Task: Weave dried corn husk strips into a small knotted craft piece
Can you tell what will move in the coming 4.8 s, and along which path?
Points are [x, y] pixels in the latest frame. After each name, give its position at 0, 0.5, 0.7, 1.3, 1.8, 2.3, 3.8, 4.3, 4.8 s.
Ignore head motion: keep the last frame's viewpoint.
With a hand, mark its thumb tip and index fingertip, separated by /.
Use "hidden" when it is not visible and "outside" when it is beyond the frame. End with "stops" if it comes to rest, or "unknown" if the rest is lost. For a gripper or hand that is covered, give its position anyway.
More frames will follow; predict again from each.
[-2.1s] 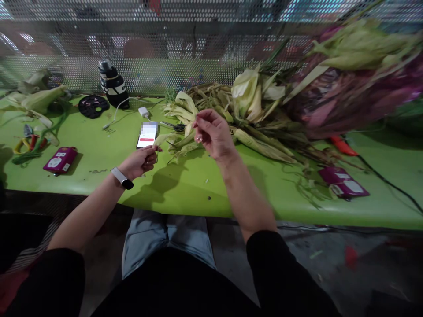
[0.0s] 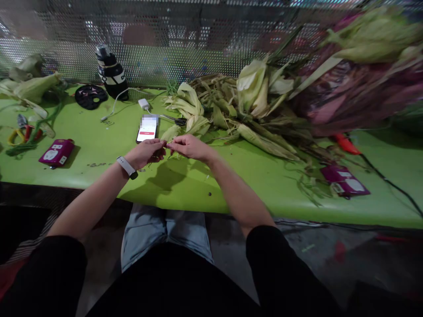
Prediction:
small pale green corn husk craft piece: [168, 137] [171, 147] [173, 148] [167, 135] [175, 137] [173, 137] [170, 146] [175, 148] [166, 139]
left hand: [167, 142]/[166, 148] [168, 148]/[171, 154] [172, 153]/[172, 159] [161, 139]/[162, 135] [173, 148]/[173, 144] [170, 145]/[171, 140] [170, 155]/[173, 159] [170, 156]/[174, 158] [160, 147]/[162, 146]
right hand: [165, 147]/[172, 154] [169, 137]/[175, 139] [165, 138]/[171, 140] [163, 144]/[161, 141] [173, 132]/[166, 141] [164, 143]/[166, 148] [166, 139]/[171, 143] [169, 135]/[173, 139] [170, 136]/[173, 140]

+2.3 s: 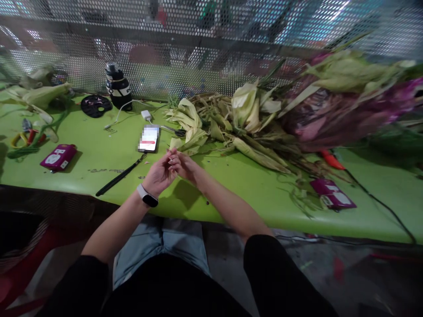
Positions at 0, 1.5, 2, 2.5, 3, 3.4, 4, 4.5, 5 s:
small pale green corn husk craft piece: [174, 146] [172, 155] [176, 157] [168, 149] [173, 156] [167, 162] [170, 148] [163, 143] [169, 146]
left hand: [172, 154]/[173, 149] [171, 164]/[173, 167] [172, 164]/[175, 166] [162, 155]/[164, 155] [170, 167]/[173, 164] [171, 171]/[172, 174] [164, 155]/[167, 155] [155, 153]/[159, 152] [157, 157]/[160, 151]
right hand: [166, 152]/[167, 157] [169, 148]/[173, 152] [172, 144]/[175, 149] [173, 145]/[175, 150] [168, 146]/[173, 151] [158, 155]/[164, 158] [165, 155]/[161, 153] [165, 157]/[167, 161] [164, 158]/[163, 159]

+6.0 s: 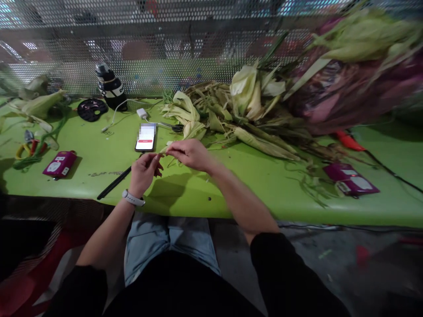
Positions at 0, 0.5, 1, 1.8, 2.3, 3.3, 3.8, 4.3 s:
left hand: [162, 156]/[162, 159] [162, 166]/[164, 162] [171, 166]/[172, 166] [157, 155]/[158, 157] [157, 155]/[157, 161] [161, 160]/[160, 164] [158, 159]/[158, 162] [153, 157]/[154, 159]
right hand: [167, 153]/[165, 154] [162, 160]/[164, 161] [160, 156]/[160, 156] [159, 160]/[154, 154] [163, 167]/[162, 169] [160, 154]/[165, 167] [156, 163]/[155, 164] [161, 166]/[153, 156]

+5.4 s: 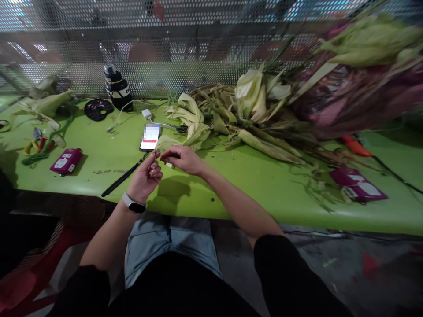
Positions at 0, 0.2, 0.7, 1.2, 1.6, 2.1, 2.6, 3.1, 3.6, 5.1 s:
small pale green corn husk craft piece: [162, 146] [163, 148] [163, 159] [161, 159] [160, 161] [161, 161] [160, 162] [154, 160] [156, 166] [159, 164]
left hand: [156, 154]/[157, 156] [158, 155]/[158, 160] [161, 160]/[161, 160] [161, 173]/[160, 160] [151, 158]/[151, 162] [161, 166]/[158, 168] [161, 169]/[159, 166] [148, 159]/[152, 161] [155, 164]/[154, 166] [160, 173]/[156, 170]
right hand: [163, 160]/[161, 160] [163, 161]/[164, 163] [165, 154]/[165, 156] [164, 156]/[166, 156] [164, 158]/[166, 157] [165, 158]/[166, 157] [164, 159]/[165, 159] [164, 161]/[166, 162] [164, 169]/[164, 170] [167, 175]/[169, 175]

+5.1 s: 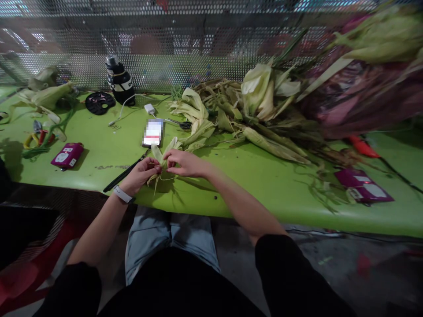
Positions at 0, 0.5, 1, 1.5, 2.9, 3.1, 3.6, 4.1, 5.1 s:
left hand: [163, 169]/[159, 167] [167, 174]/[165, 172] [165, 168]/[160, 170] [164, 168]/[161, 169] [160, 161]/[159, 157] [159, 158]/[158, 156] [161, 160]/[161, 154] [162, 163]/[159, 156] [156, 170]/[159, 159]
right hand: [169, 171]/[171, 171] [166, 168]/[167, 168] [171, 170]/[169, 171] [166, 171]/[163, 170] [160, 170]/[159, 168] [161, 164]/[165, 163] [163, 157]/[171, 168] [167, 166]/[162, 163] [163, 162]/[160, 160]

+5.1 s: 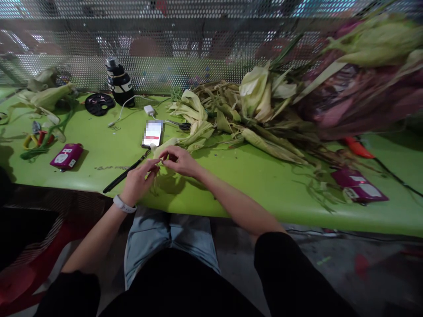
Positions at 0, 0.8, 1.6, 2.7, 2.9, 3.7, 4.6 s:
small pale green corn husk craft piece: [159, 158] [155, 156] [163, 156] [166, 159] [166, 157] [168, 161] [167, 160]
left hand: [156, 170]/[159, 160] [159, 178]/[166, 173] [162, 168]/[158, 165] [165, 173]/[161, 167] [164, 170]/[164, 162] [167, 172]/[164, 165] [169, 177]/[166, 177]
right hand: [163, 163]/[160, 161] [151, 165]/[155, 165] [165, 154]/[169, 156] [170, 168]/[172, 170] [169, 168]/[171, 170] [167, 170]/[173, 171] [165, 163]/[169, 166]

